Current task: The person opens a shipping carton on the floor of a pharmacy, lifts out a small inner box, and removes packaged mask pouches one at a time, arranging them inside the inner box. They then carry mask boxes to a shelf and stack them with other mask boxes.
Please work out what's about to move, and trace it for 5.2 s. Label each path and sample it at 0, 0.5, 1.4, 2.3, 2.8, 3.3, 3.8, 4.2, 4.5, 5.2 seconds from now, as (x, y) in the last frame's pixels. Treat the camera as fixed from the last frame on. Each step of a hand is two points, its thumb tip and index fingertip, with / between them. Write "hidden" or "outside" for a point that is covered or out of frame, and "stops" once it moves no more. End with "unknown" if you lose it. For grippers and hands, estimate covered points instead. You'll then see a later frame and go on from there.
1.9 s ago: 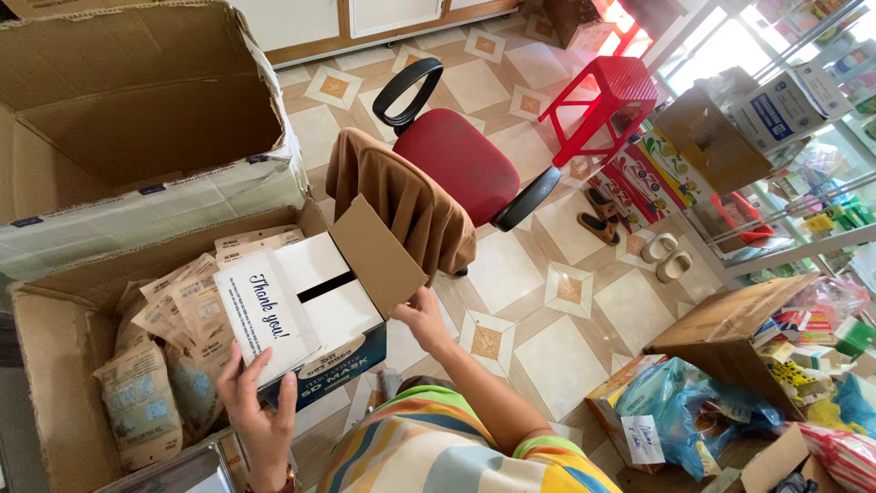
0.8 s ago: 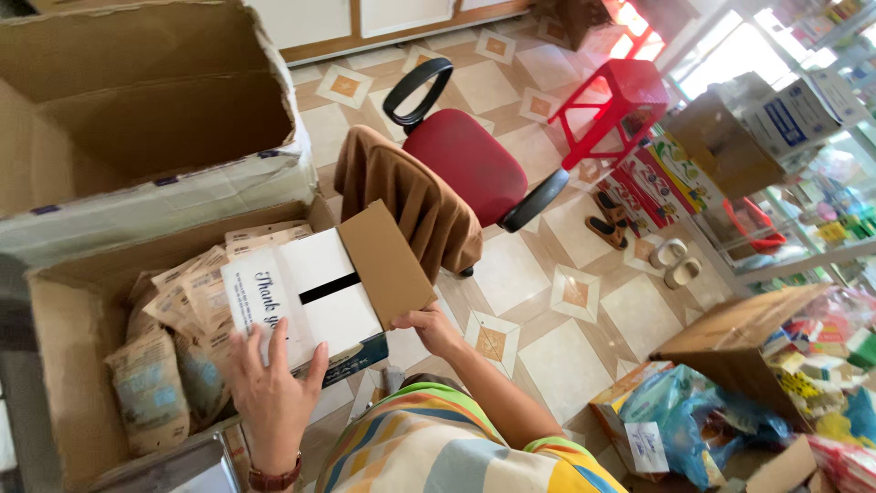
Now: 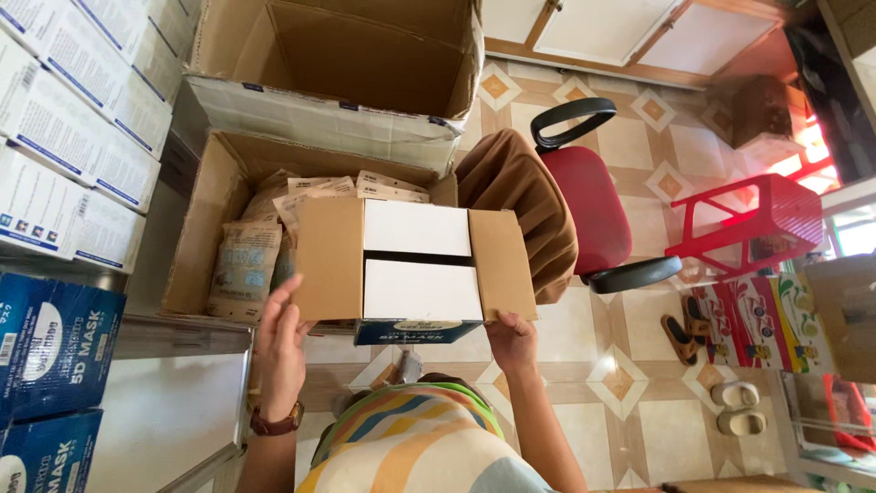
small blue and white cardboard mask box: (418, 268) (413, 275) (413, 273) (396, 307) (406, 282) (404, 276) (405, 275) (384, 255) (390, 236) (394, 234)
left hand: (292, 308)/(296, 282) (296, 321)/(304, 299) (384, 297)/(359, 272) (404, 385)/(396, 377) (364, 314)/(329, 278) (314, 319)/(284, 286) (378, 326)/(367, 299) (378, 307)/(356, 260) (384, 284)/(357, 240) (404, 342)/(395, 336)
right hand: (504, 314)/(502, 292) (497, 321)/(500, 303) (500, 327)/(500, 309) (508, 329)/(506, 316) (504, 316)/(505, 293) (504, 310)/(504, 288) (503, 306)/(500, 280) (484, 293)/(481, 266) (484, 280)/(485, 256) (478, 256)/(464, 245)

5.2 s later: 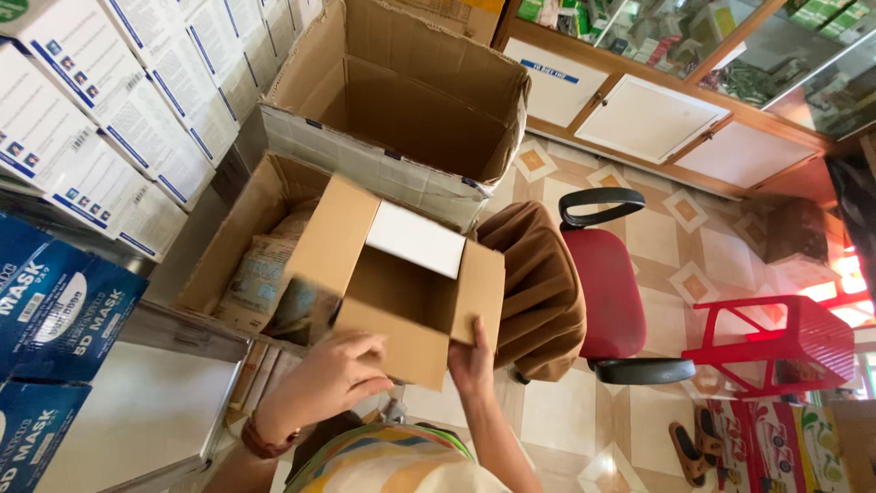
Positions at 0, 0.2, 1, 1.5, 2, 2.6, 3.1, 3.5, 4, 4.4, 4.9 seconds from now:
small blue and white cardboard mask box: (401, 281) (403, 266) (412, 279) (369, 304) (360, 290) (363, 295) (361, 295) (363, 291) (373, 295) (512, 262) (521, 261)
left hand: (385, 392)/(378, 384) (385, 343)/(388, 338) (379, 276)/(399, 254) (327, 271)/(341, 244) (349, 232)/(353, 193) (349, 236)/(354, 197) (350, 237)/(353, 196) (345, 235)/(343, 193) (292, 226)/(282, 193) (315, 216)/(317, 197) (401, 258)/(383, 228)
right hand: (479, 319)/(469, 305) (476, 298)/(467, 288) (435, 331)/(441, 332) (411, 357)/(418, 352) (399, 337)/(397, 340) (405, 331)/(398, 342) (402, 333)/(397, 337) (402, 338)/(415, 333) (416, 340)/(429, 337) (524, 336)/(517, 332) (539, 328)/(540, 320)

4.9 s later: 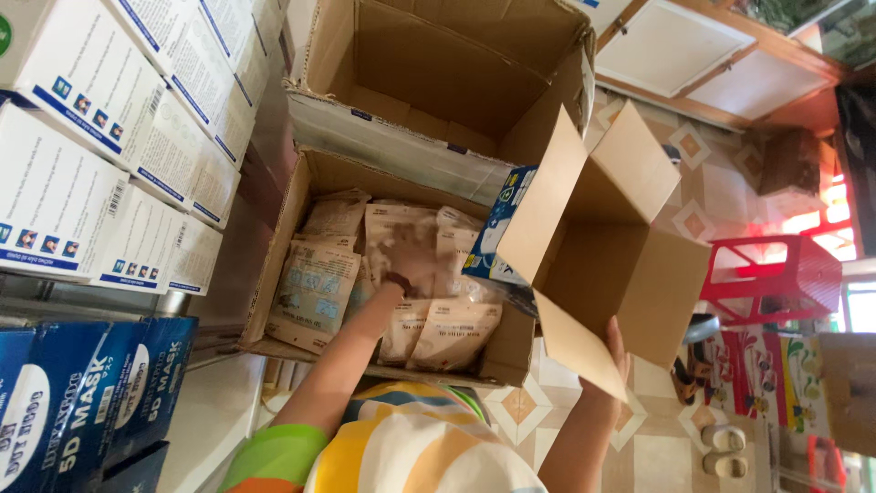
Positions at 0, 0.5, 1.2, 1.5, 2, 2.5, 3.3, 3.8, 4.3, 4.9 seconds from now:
small blue and white cardboard mask box: (589, 251) (531, 230) (527, 261) (561, 254) (559, 250) (477, 251) (472, 250) (492, 259) (371, 215) (339, 203)
left hand: (466, 258)/(434, 219) (451, 287)/(437, 242) (421, 287)/(426, 236) (377, 256)/(375, 224) (363, 253)/(355, 223) (422, 317)/(423, 282) (428, 310)/(422, 258) (397, 305)/(402, 251) (293, 278)/(306, 242) (259, 218)/(281, 207)
right hand: (615, 322)/(608, 309) (569, 292)/(566, 288) (564, 334)/(562, 326) (578, 324)/(573, 318) (574, 325)/(576, 311) (523, 313)/(532, 298) (525, 310)/(503, 312) (545, 329)/(533, 325) (435, 283)/(418, 298) (387, 254)/(368, 259)

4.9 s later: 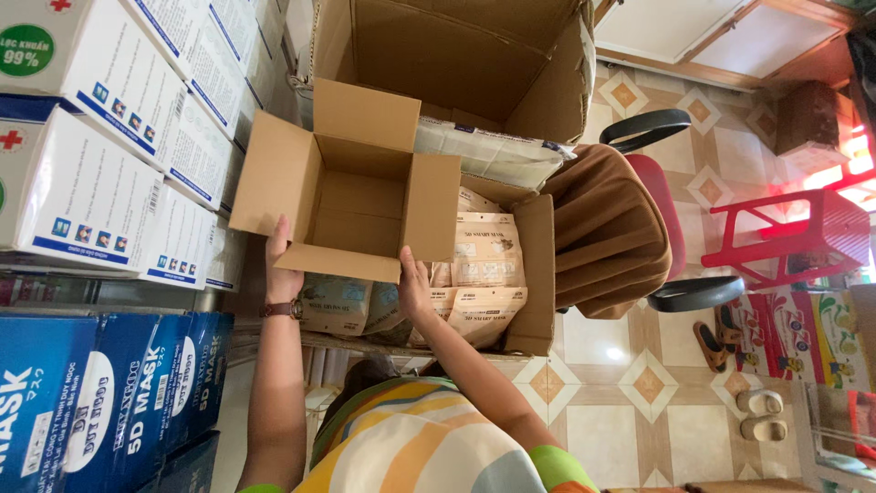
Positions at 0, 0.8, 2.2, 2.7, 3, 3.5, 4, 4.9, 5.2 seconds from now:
small blue and white cardboard mask box: (353, 189) (347, 194) (344, 191) (378, 204) (385, 210) (354, 196) (363, 196) (350, 203) (350, 201)
left hand: (280, 206)/(300, 196) (436, 311)/(435, 298) (351, 268)/(353, 257) (326, 284)/(333, 276) (290, 220)/(298, 194) (249, 189)/(240, 142) (254, 185)/(248, 151) (424, 276)/(435, 245) (424, 271)/(433, 242)
right hand: (404, 235)/(386, 242) (443, 260)/(440, 238) (494, 212)/(485, 193) (485, 246)/(501, 207) (432, 299)/(455, 259) (382, 280)/(383, 260) (390, 276)/(400, 249) (481, 302)/(481, 282) (500, 312)/(512, 288)

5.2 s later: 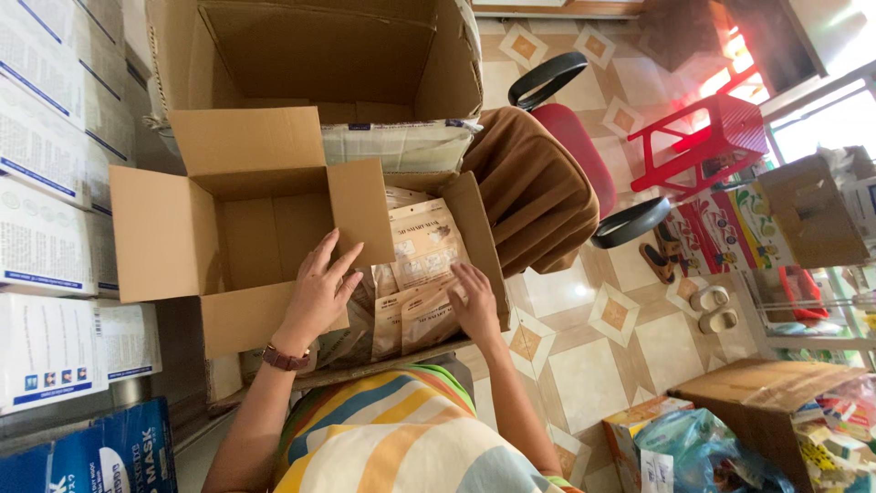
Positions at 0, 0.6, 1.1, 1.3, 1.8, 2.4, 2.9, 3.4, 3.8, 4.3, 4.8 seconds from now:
beige mask pouch: (433, 314) (425, 310) (428, 312) (428, 310) (452, 280) (416, 250) (359, 253) (287, 185) (275, 210) (282, 227) (288, 230)
left hand: (360, 275)/(360, 244) (337, 265)/(337, 243) (350, 277)/(354, 259) (356, 279)/(359, 261) (376, 281)/(378, 262) (359, 275)/(358, 236) (316, 262)/(321, 237) (234, 216)/(225, 211) (233, 215)/(201, 189) (251, 236)/(215, 187) (299, 257)/(295, 231)
right hand: (450, 292)/(455, 265) (433, 294)/(432, 271) (428, 292)/(431, 287) (442, 288)/(434, 281) (503, 262)/(494, 256) (487, 241)/(479, 240) (439, 245)/(429, 247) (425, 232)/(419, 209) (453, 238)/(448, 222) (451, 247)/(442, 237) (426, 265)/(420, 252)

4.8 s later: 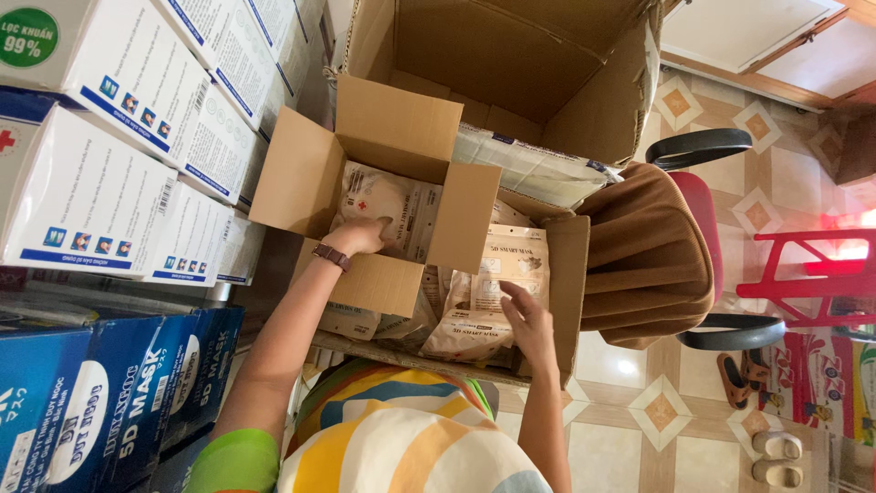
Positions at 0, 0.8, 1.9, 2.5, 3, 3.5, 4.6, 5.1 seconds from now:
small blue and white cardboard mask box: (382, 196) (385, 194) (400, 202) (402, 197) (393, 203) (395, 206) (392, 197) (392, 197)
beige mask pouch: (509, 270) (509, 270) (509, 270) (509, 270) (509, 270) (525, 289) (500, 262) (506, 256)
left hand: (390, 240)/(395, 214) (329, 239)/(302, 206) (334, 248)/(319, 232) (394, 215)/(384, 182) (417, 228)/(410, 191) (457, 296)/(465, 275) (439, 269)/(432, 257) (445, 278)/(438, 259)
right hand: (504, 298)/(503, 282) (427, 245)/(426, 244) (461, 250)/(450, 241) (474, 250)/(461, 252) (495, 262)/(477, 253) (488, 339)/(490, 326) (568, 288)/(594, 263) (514, 286)/(518, 269)

